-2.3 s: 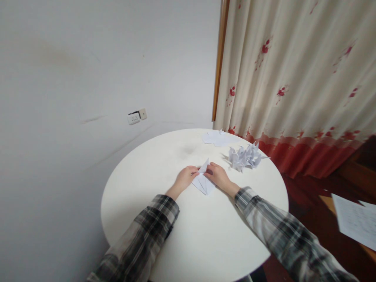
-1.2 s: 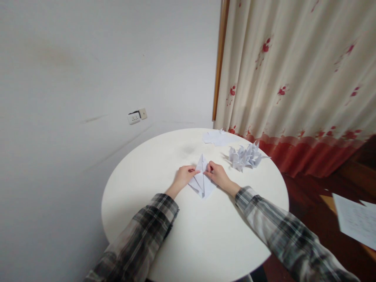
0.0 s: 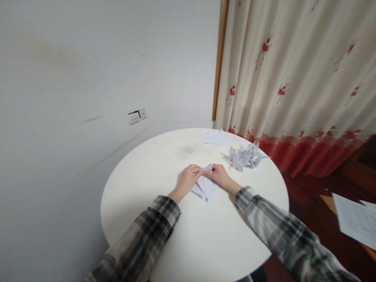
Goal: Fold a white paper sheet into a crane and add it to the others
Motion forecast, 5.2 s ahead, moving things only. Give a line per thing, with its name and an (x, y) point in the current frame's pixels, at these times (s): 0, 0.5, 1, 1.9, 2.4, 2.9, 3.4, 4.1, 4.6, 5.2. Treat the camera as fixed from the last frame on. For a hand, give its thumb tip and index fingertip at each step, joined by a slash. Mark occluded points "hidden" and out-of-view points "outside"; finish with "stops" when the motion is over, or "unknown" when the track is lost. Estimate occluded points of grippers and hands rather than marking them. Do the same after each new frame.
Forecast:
left hand: (203, 172)/(205, 173) (204, 172)/(209, 171) (205, 169)/(208, 169) (205, 169)/(208, 170) (205, 169)/(208, 170) (205, 169)/(208, 171) (204, 167)/(206, 164) (198, 175)/(198, 176) (200, 175)/(202, 174) (201, 175)/(207, 174)
right hand: (202, 173)/(206, 175) (203, 173)/(205, 175) (203, 173)/(206, 174) (204, 173)/(206, 173) (204, 172)/(206, 173) (204, 172)/(205, 173) (204, 173)/(208, 174) (207, 175)/(207, 170) (208, 173)/(207, 165) (209, 171)/(209, 162)

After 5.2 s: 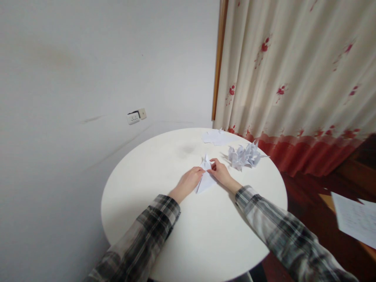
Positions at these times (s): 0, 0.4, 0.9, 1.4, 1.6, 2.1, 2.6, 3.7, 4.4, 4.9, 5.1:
left hand: (201, 175)/(206, 174) (202, 175)/(205, 175) (201, 176)/(202, 174) (202, 176)/(206, 173) (202, 176)/(206, 169) (202, 175)/(204, 173) (202, 176)/(204, 175) (199, 176)/(206, 173) (197, 176)/(203, 174) (196, 175)/(200, 174) (196, 174)/(198, 174)
right hand: (209, 171)/(209, 162) (210, 170)/(210, 166) (209, 170)/(208, 170) (209, 171)/(209, 169) (209, 170)/(209, 162) (211, 170)/(209, 166) (211, 174)/(206, 175) (213, 175)/(207, 175) (215, 175)/(208, 175) stops

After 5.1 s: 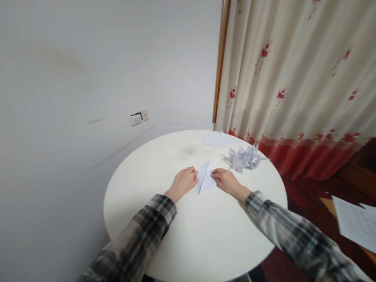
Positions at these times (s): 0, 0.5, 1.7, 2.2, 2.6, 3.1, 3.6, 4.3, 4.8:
right hand: (215, 178)/(209, 178) (216, 178)/(210, 179) (219, 176)/(213, 177) (218, 178)/(212, 178) (218, 177)/(212, 178) (218, 178)/(212, 178) (218, 177)/(212, 177) (213, 180)/(208, 176) (211, 184)/(206, 176)

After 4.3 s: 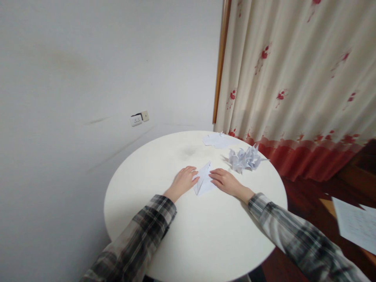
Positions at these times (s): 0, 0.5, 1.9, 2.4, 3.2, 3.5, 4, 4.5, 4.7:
partly folded white paper: (204, 179) (203, 180) (200, 171) (200, 167) (207, 174) (202, 173) stops
left hand: (198, 178)/(199, 174) (198, 178)/(199, 174) (195, 179)/(202, 173) (192, 168)/(198, 163) (194, 165)/(196, 163) (199, 174)/(195, 162) (199, 175)/(197, 164) (197, 174)/(195, 162) (195, 174)/(194, 163)
right hand: (212, 181)/(208, 177) (210, 185)/(206, 176) (219, 170)/(216, 169) (217, 169)/(214, 166) (213, 170)/(213, 163) (213, 172)/(213, 164) (210, 177)/(208, 168) (208, 181)/(206, 170) (208, 183)/(206, 171)

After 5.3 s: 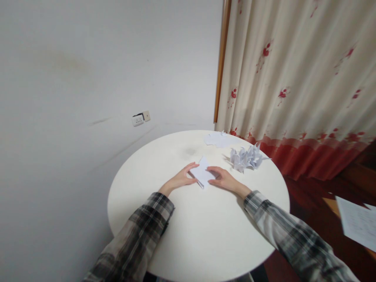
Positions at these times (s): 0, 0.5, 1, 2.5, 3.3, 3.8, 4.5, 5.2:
partly folded white paper: (202, 173) (202, 173) (202, 173) (204, 178) (202, 171) (200, 169) (194, 169) (200, 174)
left hand: (198, 181)/(199, 166) (198, 179)/(200, 169) (198, 184)/(199, 170) (197, 176)/(199, 172) (200, 174)/(203, 174) (202, 180)/(205, 174) (198, 175)/(197, 166) (198, 179)/(202, 168)
right hand: (209, 182)/(207, 170) (209, 183)/(206, 170) (208, 187)/(206, 170) (213, 173)/(212, 174) (206, 171)/(206, 170) (209, 171)/(206, 168) (212, 172)/(205, 171) (209, 175)/(204, 174)

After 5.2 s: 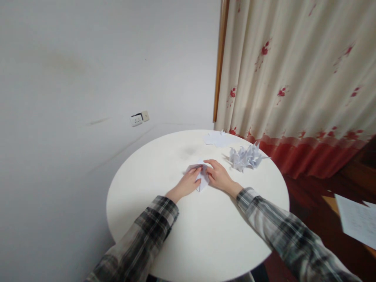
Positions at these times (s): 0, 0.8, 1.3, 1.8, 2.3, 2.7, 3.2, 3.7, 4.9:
left hand: (199, 179)/(203, 168) (204, 180)/(207, 175) (206, 183)/(207, 174) (208, 187)/(207, 172) (208, 188)/(207, 174) stops

